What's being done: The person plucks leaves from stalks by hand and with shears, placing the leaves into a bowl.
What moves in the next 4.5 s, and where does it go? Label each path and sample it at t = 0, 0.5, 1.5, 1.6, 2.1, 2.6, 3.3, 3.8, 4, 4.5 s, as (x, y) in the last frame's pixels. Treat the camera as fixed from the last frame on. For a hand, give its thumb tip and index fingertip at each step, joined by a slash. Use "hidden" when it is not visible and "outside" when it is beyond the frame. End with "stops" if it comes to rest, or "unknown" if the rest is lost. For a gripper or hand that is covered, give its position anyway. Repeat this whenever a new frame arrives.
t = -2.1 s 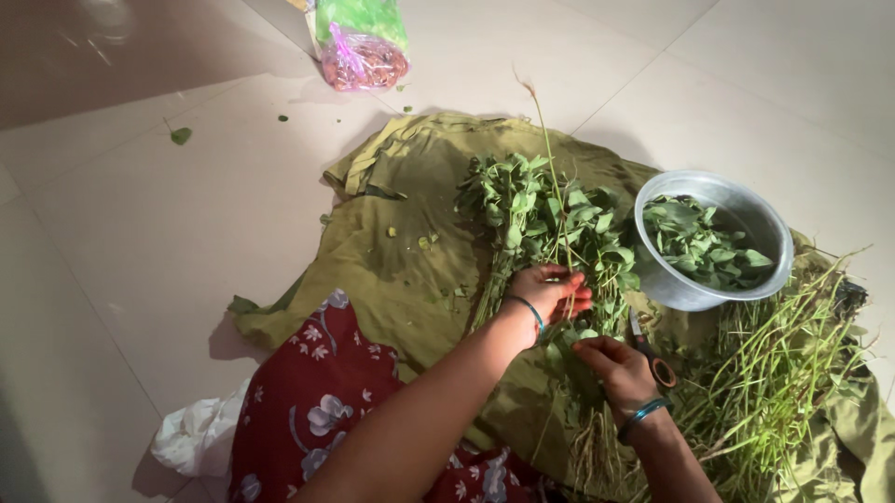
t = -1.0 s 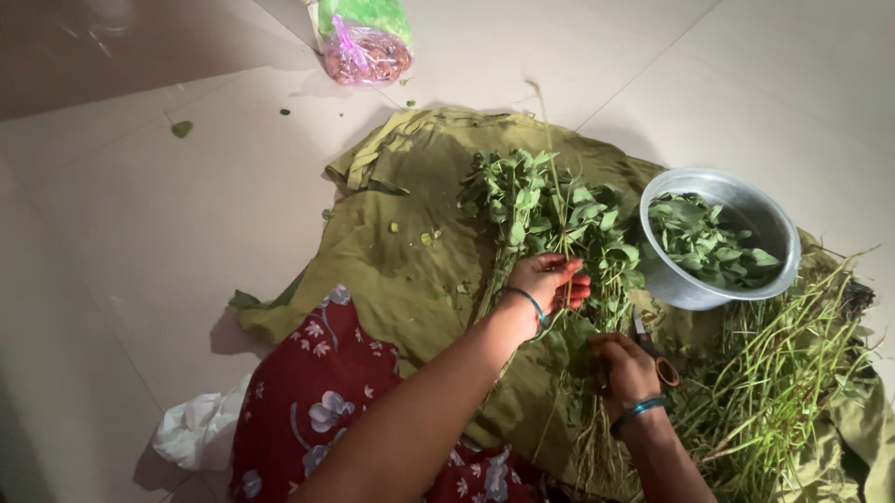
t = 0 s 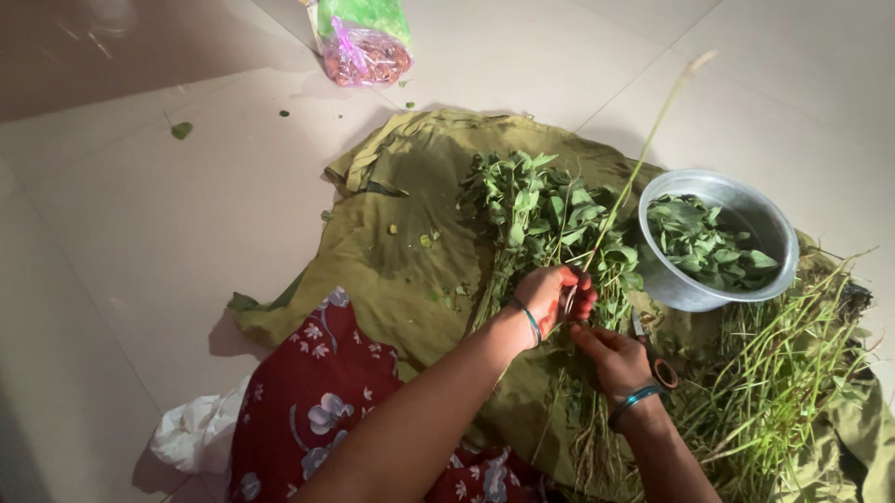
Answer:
long leafy stalk: (586, 265) (598, 296) (591, 264) (591, 264) (589, 271) (601, 271) (587, 265) (575, 265) stops
handful of plucked leaves: (587, 361) (595, 352) (586, 344) (589, 344) (590, 345) (593, 348) (580, 341) (575, 341) (567, 336) (565, 339)
left hand: (574, 277)/(584, 286) (603, 305)/(597, 301) (595, 294)/(593, 284) (592, 292)/(592, 282) (592, 294)/(589, 288) (595, 305)/(591, 295) (588, 294)/(589, 286) (581, 285)/(581, 278) (579, 284)/(578, 279) (575, 287)/(574, 283)
right hand: (584, 331)/(575, 329) (602, 324)/(595, 318) (629, 323)/(623, 326) (633, 328)/(624, 322) (593, 324)/(597, 317) (606, 326)/(609, 321) (598, 332)/(593, 326) (595, 334)/(588, 330) (547, 354)/(546, 355) (582, 334)/(574, 337)

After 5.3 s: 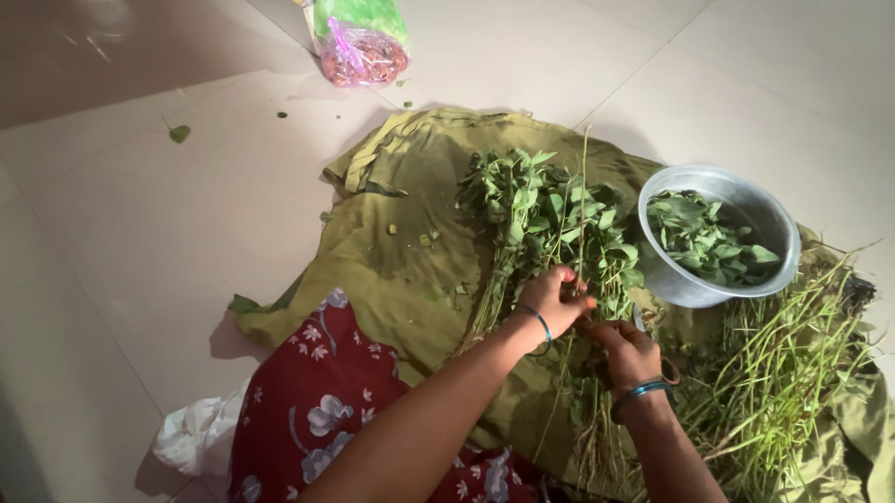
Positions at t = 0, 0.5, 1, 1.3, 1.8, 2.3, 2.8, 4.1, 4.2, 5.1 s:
long leafy stalk: (580, 277) (586, 286) (585, 288) (578, 290) (580, 278) (578, 267) (578, 267) (579, 285) (581, 285) (762, 321)
handful of plucked leaves: (593, 349) (595, 349) (596, 346) (601, 341) (602, 336) (645, 298) (733, 235) (716, 241) stops
left hand: (590, 300)/(576, 284) (590, 316)/(586, 291) (589, 323)/(587, 296) (586, 324)/(582, 293) (586, 296)/(572, 276) (635, 281)/(631, 279) (724, 208)/(719, 216) (568, 309)/(566, 300) (573, 313)/(566, 299) (752, 320)/(756, 315)
right hand: (599, 329)/(594, 327) (601, 323)/(594, 320) (603, 324)/(593, 326) (628, 326)/(618, 328) (619, 319)/(612, 311) (671, 269)/(643, 278) (768, 196)/(731, 208) (608, 301)/(596, 299) (589, 304)/(586, 304) (748, 343)/(746, 331)

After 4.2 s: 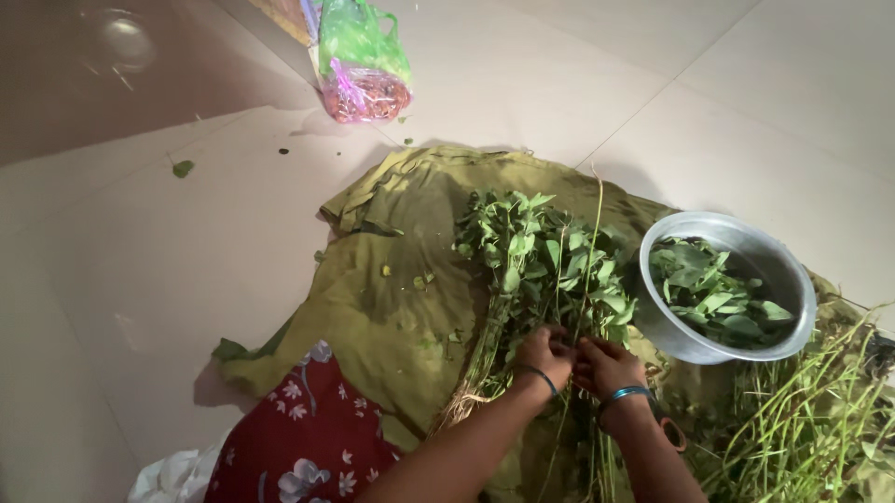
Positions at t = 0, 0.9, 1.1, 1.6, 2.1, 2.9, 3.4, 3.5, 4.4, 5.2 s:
long leafy stalk: (579, 324) (775, 378) (810, 417) (793, 421) hidden hidden hidden hidden hidden hidden
long leafy stalk: hidden hidden hidden hidden hidden (548, 324) (596, 298) (588, 289) (589, 310) (580, 313)
left hand: (571, 352)/(565, 336) (763, 374)/(768, 367) (798, 415)/(812, 406) (725, 391)/(737, 388) (561, 344)/(568, 349) (562, 370)/(556, 373) (596, 310)/(597, 307) (594, 298)/(600, 294) (600, 324)/(586, 309) (590, 320)/(588, 317)
right hand: (588, 343)/(585, 342) (759, 398)/(757, 383) (796, 427)/(791, 420) (768, 423)/(825, 440) (675, 385)/(759, 389) (634, 383)/(645, 369) (638, 356)/(641, 331) (586, 366)/(604, 331) (593, 363)/(592, 357) (606, 356)/(598, 350)

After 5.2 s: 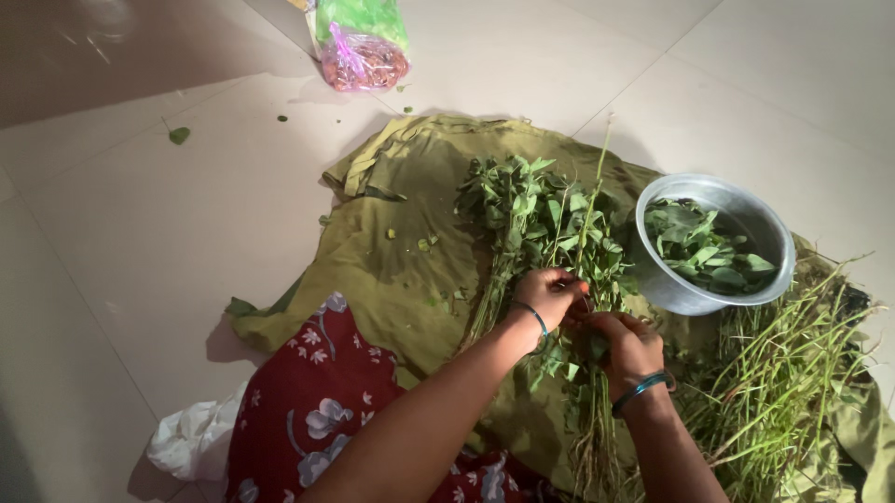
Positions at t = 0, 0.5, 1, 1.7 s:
left hand: (586, 286)/(584, 283) (585, 287)/(581, 283) (589, 294)/(582, 289) (581, 311)/(578, 299)

